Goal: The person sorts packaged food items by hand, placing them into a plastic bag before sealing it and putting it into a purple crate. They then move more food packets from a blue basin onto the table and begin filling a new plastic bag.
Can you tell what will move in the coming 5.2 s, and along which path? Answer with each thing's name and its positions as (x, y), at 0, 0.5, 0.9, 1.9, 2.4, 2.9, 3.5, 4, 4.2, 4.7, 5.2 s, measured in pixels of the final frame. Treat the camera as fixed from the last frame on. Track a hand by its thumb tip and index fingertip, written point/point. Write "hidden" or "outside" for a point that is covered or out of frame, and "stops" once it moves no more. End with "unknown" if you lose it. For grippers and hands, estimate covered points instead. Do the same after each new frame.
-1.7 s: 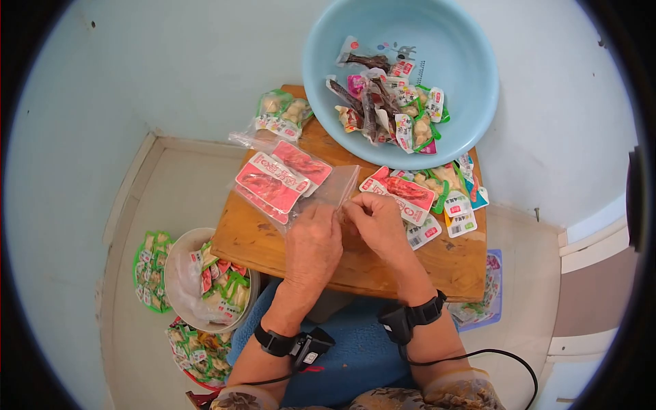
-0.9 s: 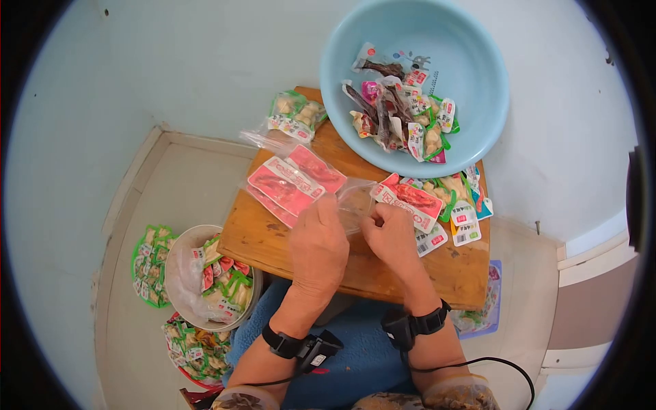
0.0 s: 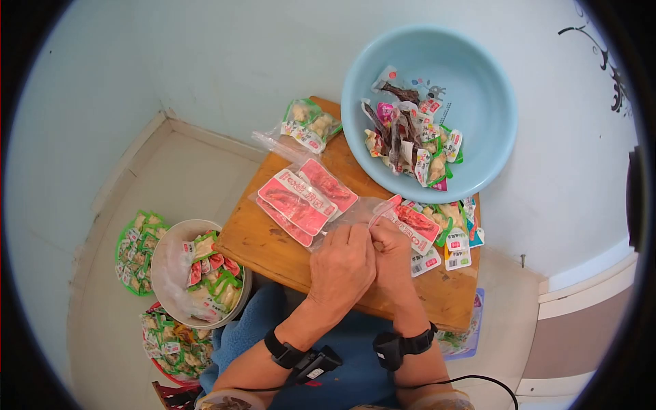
red and white snack packet: (412, 223) (412, 223) (412, 223) (407, 224) (405, 223) (407, 223) (408, 263) (398, 233) (380, 227) (368, 230) (353, 214)
left hand: (365, 237)/(362, 236) (364, 242)/(360, 242) (364, 245)/(361, 240) (351, 244)/(352, 237) (362, 237)/(360, 235) (364, 238)/(364, 236) (364, 236)/(361, 236) (364, 237)/(362, 238) (366, 240)/(366, 237) (363, 239)/(366, 227) (371, 247)/(376, 234)
right hand: (360, 236)/(358, 231) (333, 219)/(330, 209) (325, 216)/(322, 224) (431, 227)/(445, 225) (413, 238)/(437, 223) (416, 234)/(436, 221) (435, 247)/(440, 239) (430, 228)/(419, 225) (413, 228)/(401, 225) (398, 228)/(388, 221) (379, 227)/(372, 215)

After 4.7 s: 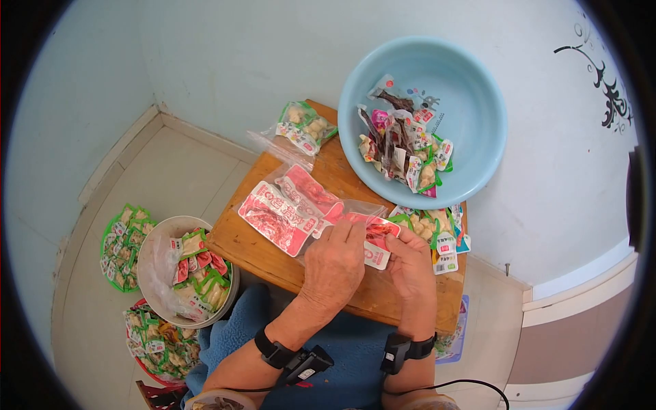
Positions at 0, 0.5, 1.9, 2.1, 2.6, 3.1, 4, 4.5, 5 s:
clear zip bag with red snack packets: (305, 213) (309, 214) (306, 215) (306, 214) (304, 216) (305, 221) (336, 237) (342, 235) (374, 221)
red and white snack packet: (361, 232) (348, 216) (315, 196) (313, 195) (312, 196) (309, 202) (349, 212) (358, 215) hidden
left hand: (358, 239)/(361, 228) (365, 248)/(370, 234) (362, 263)/(365, 250) (362, 257)/(370, 242) (364, 258)/(366, 249) (363, 256)/(366, 244) (350, 290)/(377, 261) (368, 287)/(383, 261) (374, 226)/(379, 217)
right hand: (391, 230)/(381, 223) (372, 229)/(366, 217) (342, 227)/(334, 222) (338, 229)/(335, 222) (318, 234)/(321, 228) (342, 251)/(339, 240) (399, 235)/(402, 228) (406, 230)/(397, 219) (424, 219)/(424, 210)

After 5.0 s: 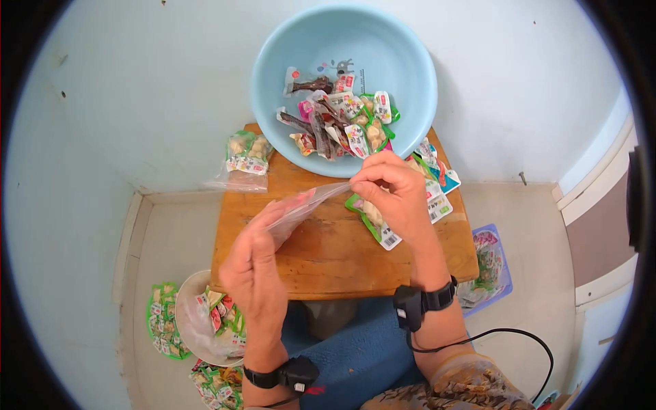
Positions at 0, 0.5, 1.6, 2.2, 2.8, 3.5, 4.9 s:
clear zip bag with red snack packets: (289, 217) (302, 262) (297, 248) (331, 279) (313, 273) (302, 243) (292, 215)
left hand: (267, 227)/(285, 214) (212, 245)/(242, 235) (235, 242)/(211, 228) (320, 282)/(299, 283) (278, 273)/(263, 272) (236, 243)/(224, 248) (252, 222)/(259, 221)
right hand: (355, 188)/(351, 179) (370, 178)/(369, 178) (358, 178)/(356, 181) (343, 256)/(345, 247) (335, 237)/(340, 237) (335, 218)/(331, 222) (330, 205)/(327, 213)

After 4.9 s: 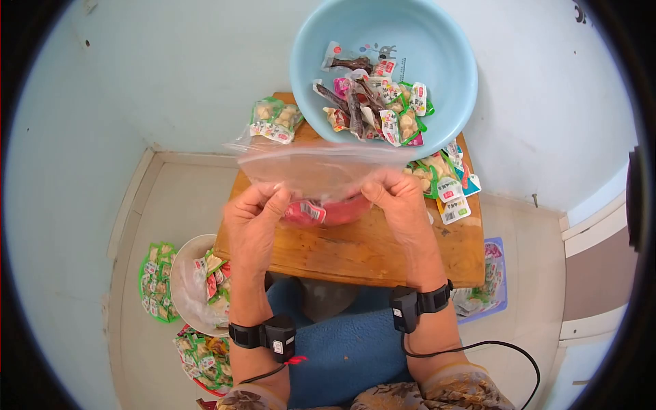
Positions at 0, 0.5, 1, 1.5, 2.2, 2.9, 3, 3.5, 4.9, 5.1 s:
clear zip bag with red snack packets: (323, 187) (322, 213) (332, 210) (338, 215) (313, 202) (345, 236) (359, 242) (537, 248) (455, 255) (456, 253)
left hand: (279, 187)/(286, 186) (281, 215)/(285, 230) (340, 244)/(328, 209) (324, 238)/(321, 213) (320, 217)/(311, 196) (339, 252)/(333, 218) (355, 257)/(351, 222) (414, 260)/(411, 251) (429, 271)/(411, 270) (429, 273)/(407, 271)
right hand: (364, 183)/(358, 190) (368, 198)/(360, 203) (368, 194)/(374, 204) (344, 233)/(355, 205) (351, 204)/(362, 205) (397, 256)/(406, 245) (410, 257)/(419, 255) (550, 259)/(544, 261) (461, 254)/(460, 255) (466, 252)/(462, 252)

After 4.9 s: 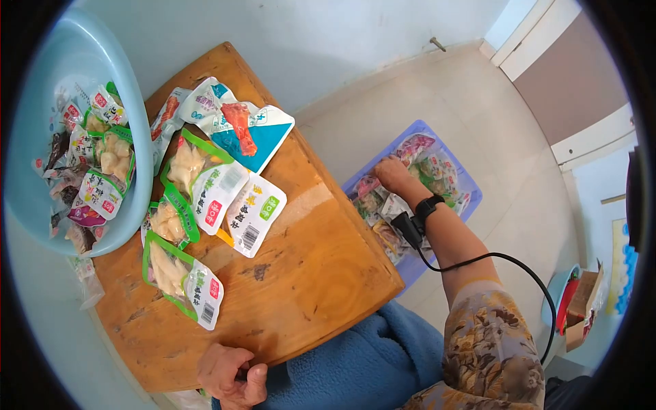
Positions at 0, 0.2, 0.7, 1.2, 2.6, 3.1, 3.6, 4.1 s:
empty clear plastic bag: hidden hidden hidden hidden (180, 404) (180, 404) (178, 384) (175, 393)
left hand: (265, 361)/(249, 359) (268, 362)/(248, 359) (272, 361)/(250, 357) (262, 365)/(245, 370) (103, 376)/(112, 377) (159, 397)/(159, 393) (186, 387)/(183, 388) (182, 401)/(183, 401)
right hand: (378, 177)/(378, 179) (383, 172)/(378, 174) (384, 170)/(382, 163) (395, 133)/(389, 126) (122, 332)/(123, 328) (116, 327)/(119, 326) (119, 328)/(122, 326) (121, 329)/(124, 327)

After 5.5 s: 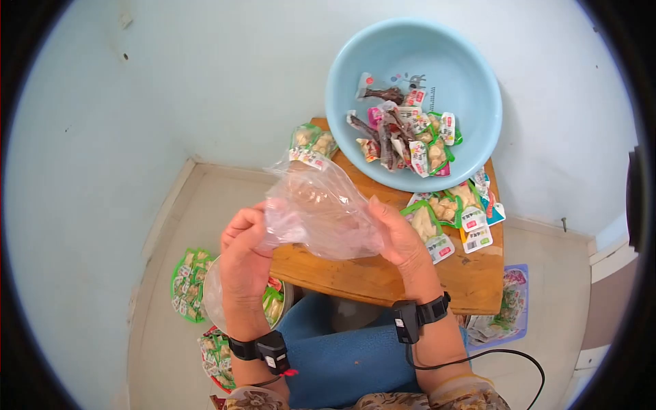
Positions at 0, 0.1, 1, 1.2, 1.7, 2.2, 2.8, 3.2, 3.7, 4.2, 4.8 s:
empty clear plastic bag: (323, 213) (332, 211) (328, 228) (321, 226) (339, 192) (341, 194) (342, 194) (344, 193) (347, 194) (341, 223) (323, 230)
left hand: (256, 225)/(262, 225) (275, 217)/(282, 213) (265, 220)/(272, 220) (250, 216)/(258, 217) (296, 222)/(293, 215) (313, 219)/(309, 212) (314, 219)/(313, 211) (311, 217)/(313, 216) (279, 218)/(286, 222) (276, 211)/(298, 214) (249, 209)/(254, 212)
right hand: (371, 197)/(350, 203) (374, 201)/(364, 199) (390, 207)/(387, 213) (384, 215)/(384, 220) (397, 190)/(393, 192) (394, 194)/(387, 187) (396, 193)/(389, 190) (399, 191)/(390, 185) (412, 186)/(409, 187) (404, 198)/(400, 199) (382, 210)/(381, 218)

